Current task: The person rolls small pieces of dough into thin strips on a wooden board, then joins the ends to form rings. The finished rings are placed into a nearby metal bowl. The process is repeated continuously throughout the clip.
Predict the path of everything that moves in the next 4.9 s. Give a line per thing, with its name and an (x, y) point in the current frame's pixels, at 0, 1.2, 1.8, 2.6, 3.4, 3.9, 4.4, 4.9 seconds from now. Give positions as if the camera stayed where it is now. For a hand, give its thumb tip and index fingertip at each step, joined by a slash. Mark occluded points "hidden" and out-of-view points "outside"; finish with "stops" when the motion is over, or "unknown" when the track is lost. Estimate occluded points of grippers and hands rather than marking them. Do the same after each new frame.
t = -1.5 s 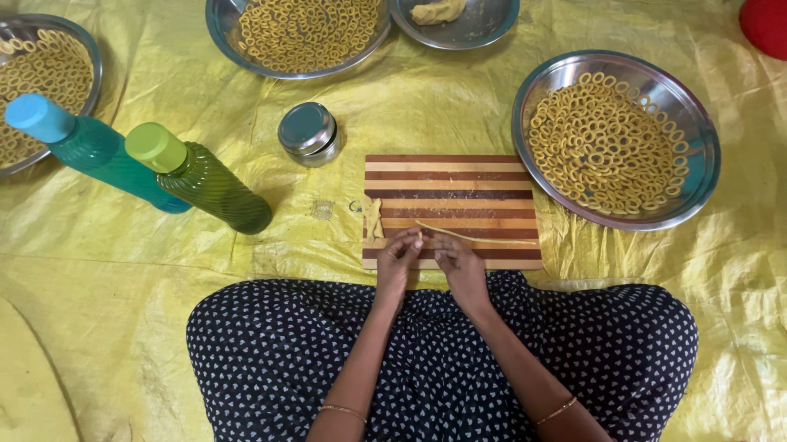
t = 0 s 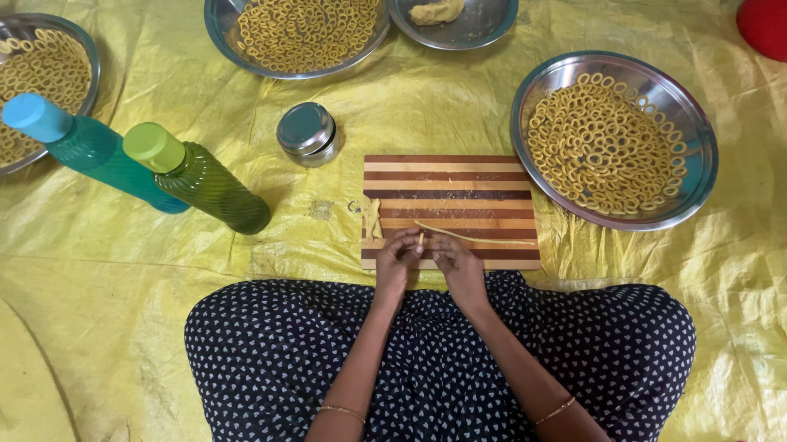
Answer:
long thin dough strip: (473, 239) (473, 239) (473, 239) (473, 239) (473, 239) (439, 231) (437, 242) (456, 243)
left hand: (423, 247)/(425, 241) (424, 247)/(426, 240) (432, 252)/(436, 242) (407, 241)/(412, 234) (409, 242)/(414, 235) (414, 243)/(418, 236) (406, 247)/(402, 228) (423, 257)/(420, 245)
right hand: (436, 255)/(435, 237) (437, 256)/(437, 237) (434, 247)/(429, 234) (585, 183)/(583, 177) (566, 190)/(566, 185) (436, 238)/(437, 225) (441, 239)/(439, 237) (445, 244)/(445, 238)

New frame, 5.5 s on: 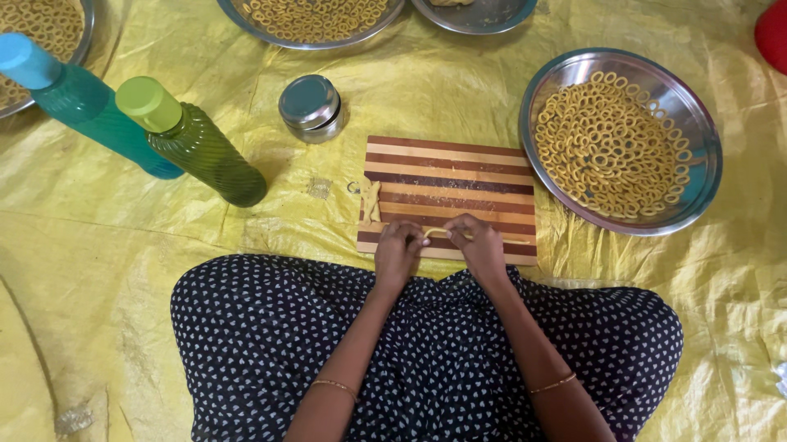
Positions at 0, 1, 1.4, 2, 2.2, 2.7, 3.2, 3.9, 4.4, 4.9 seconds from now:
long thin dough strip: (462, 233) (454, 240) (455, 239) (452, 242) (446, 238) stops
left hand: (425, 240)/(420, 238) (419, 237)/(421, 228) (421, 236)/(422, 228) (416, 230)/(418, 228) (410, 226)/(416, 221) (411, 226)/(415, 223) (415, 227)/(418, 226) (417, 229)/(420, 229) (410, 224)/(419, 230) (409, 220)/(418, 227)
right hand: (449, 234)/(449, 230) (433, 238)/(430, 231) (436, 235)/(432, 228) (453, 228)/(442, 221) (433, 224)/(427, 216) (438, 220)/(441, 203) stops

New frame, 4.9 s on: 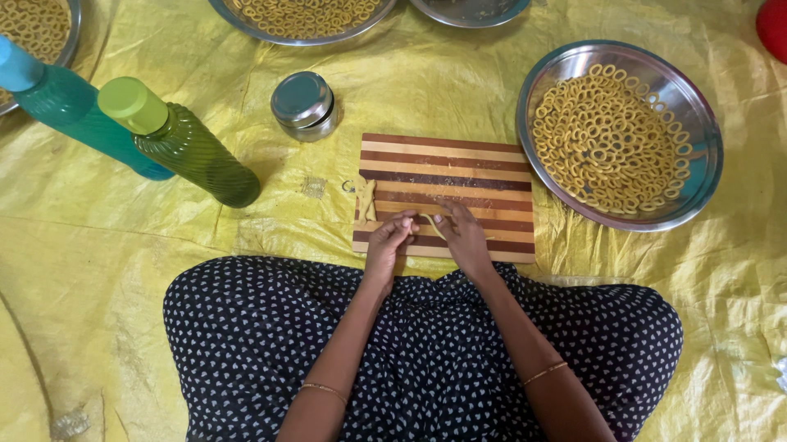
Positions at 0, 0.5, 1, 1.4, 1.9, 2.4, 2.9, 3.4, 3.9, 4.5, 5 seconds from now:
left hand: (408, 219)/(417, 226) (415, 225)/(418, 233) (409, 220)/(422, 224) (417, 227)/(427, 235) (426, 235)/(429, 231) stops
right hand: (436, 217)/(441, 200) (437, 217)/(442, 201) (437, 217)/(441, 201) (436, 218)/(440, 202) (437, 217)/(441, 203) (436, 218)/(441, 203) (436, 219)/(439, 203) (435, 219)/(438, 202) (428, 227)/(421, 218) stops

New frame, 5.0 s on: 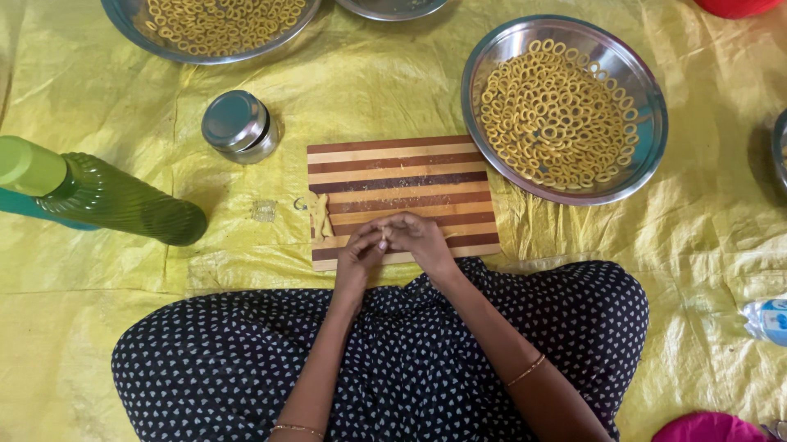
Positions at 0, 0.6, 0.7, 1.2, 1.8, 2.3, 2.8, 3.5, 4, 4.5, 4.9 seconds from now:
long thin dough strip: hidden (415, 244) (415, 244) (415, 244) (415, 244) (415, 244) (398, 239) (415, 213) (431, 204) (420, 195) (433, 223)
small dough ring: (385, 235) (437, 190) (473, 161) (525, 163) (520, 168) hidden hidden hidden hidden hidden hidden
left hand: (386, 245)/(391, 232) (373, 238)/(379, 235) (371, 237)/(376, 233) (365, 236)/(373, 230) (366, 235)/(374, 229) (366, 234)/(373, 227) (360, 236)/(367, 227) (349, 233)/(351, 225) (425, 191)/(403, 154) (434, 152)/(406, 117) (439, 216)/(415, 176)
right hand: (388, 233)/(380, 225) (454, 177)/(441, 179) (484, 165)/(483, 154) (526, 164)/(527, 158) (525, 163)/(519, 160) (455, 189)/(450, 185) (404, 243)/(410, 239) (421, 227)/(418, 209) (449, 194)/(451, 177) (446, 178)/(452, 169) (449, 174)/(455, 165)

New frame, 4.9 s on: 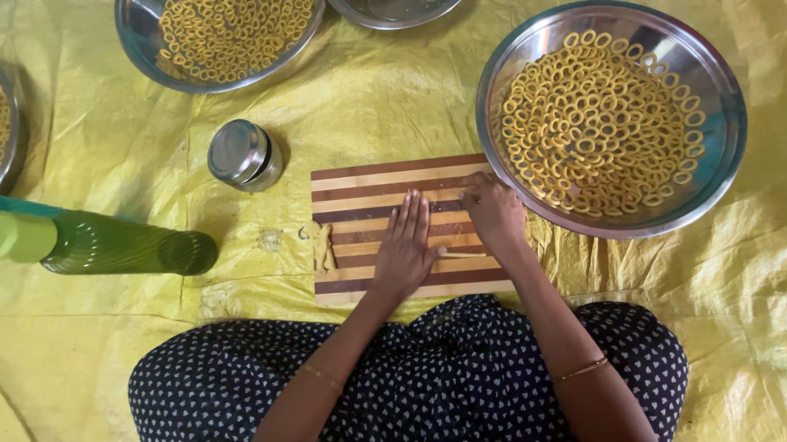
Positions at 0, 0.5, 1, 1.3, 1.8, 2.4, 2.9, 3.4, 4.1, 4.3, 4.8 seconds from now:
long thin dough strip: (441, 254) (432, 224) (445, 250) (432, 272) (418, 275) (419, 270) (413, 278) (409, 279) (405, 275) stops
left hand: (448, 245)/(424, 199) (435, 163)/(392, 138) (456, 230)/(422, 189) (441, 269)/(411, 225) (371, 297)/(365, 274) (397, 292)/(408, 286) (390, 287)/(391, 279) (390, 294)/(392, 284) (379, 284)/(386, 275) (381, 285)/(389, 281) (378, 282)/(382, 282)
right hand: (462, 195)/(470, 184) (464, 194)/(470, 185) (463, 193)/(467, 187) (459, 222)/(455, 218) (422, 271)/(420, 273) (422, 272)/(414, 264) (406, 288)/(401, 278) (400, 291)/(403, 270) (405, 262)/(400, 252) (403, 265)/(402, 251) (398, 265)/(399, 252)

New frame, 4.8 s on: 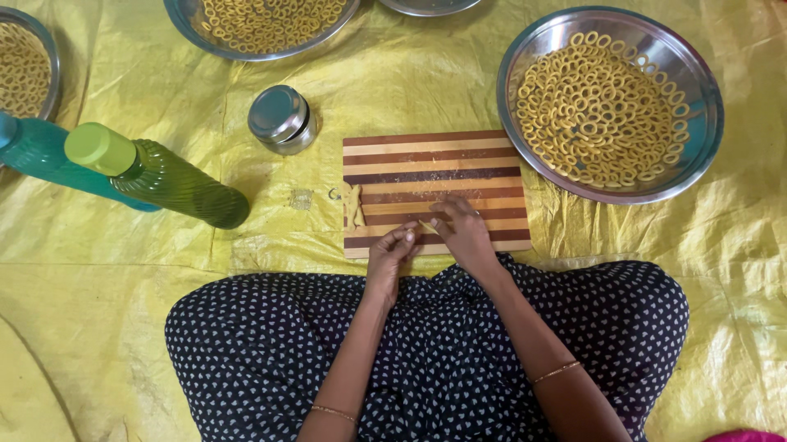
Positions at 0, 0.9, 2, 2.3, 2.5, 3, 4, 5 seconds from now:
small dough ring: (414, 233) (421, 234) (422, 233) (439, 212) (504, 155) (539, 155) hidden hidden
left hand: (413, 235)/(417, 235) (414, 233)/(423, 233) (417, 237)/(422, 232) (404, 228)/(412, 223) (400, 228)/(409, 224) (396, 226)/(405, 223) (392, 223)/(398, 219) (392, 234)/(391, 220)
right hand: (433, 220)/(433, 208) (437, 219)/(436, 209) (430, 229)/(422, 222) (454, 214)/(447, 210) (515, 157)/(513, 153) (549, 154)/(541, 148) (445, 242)/(453, 229) (448, 225)/(450, 217)

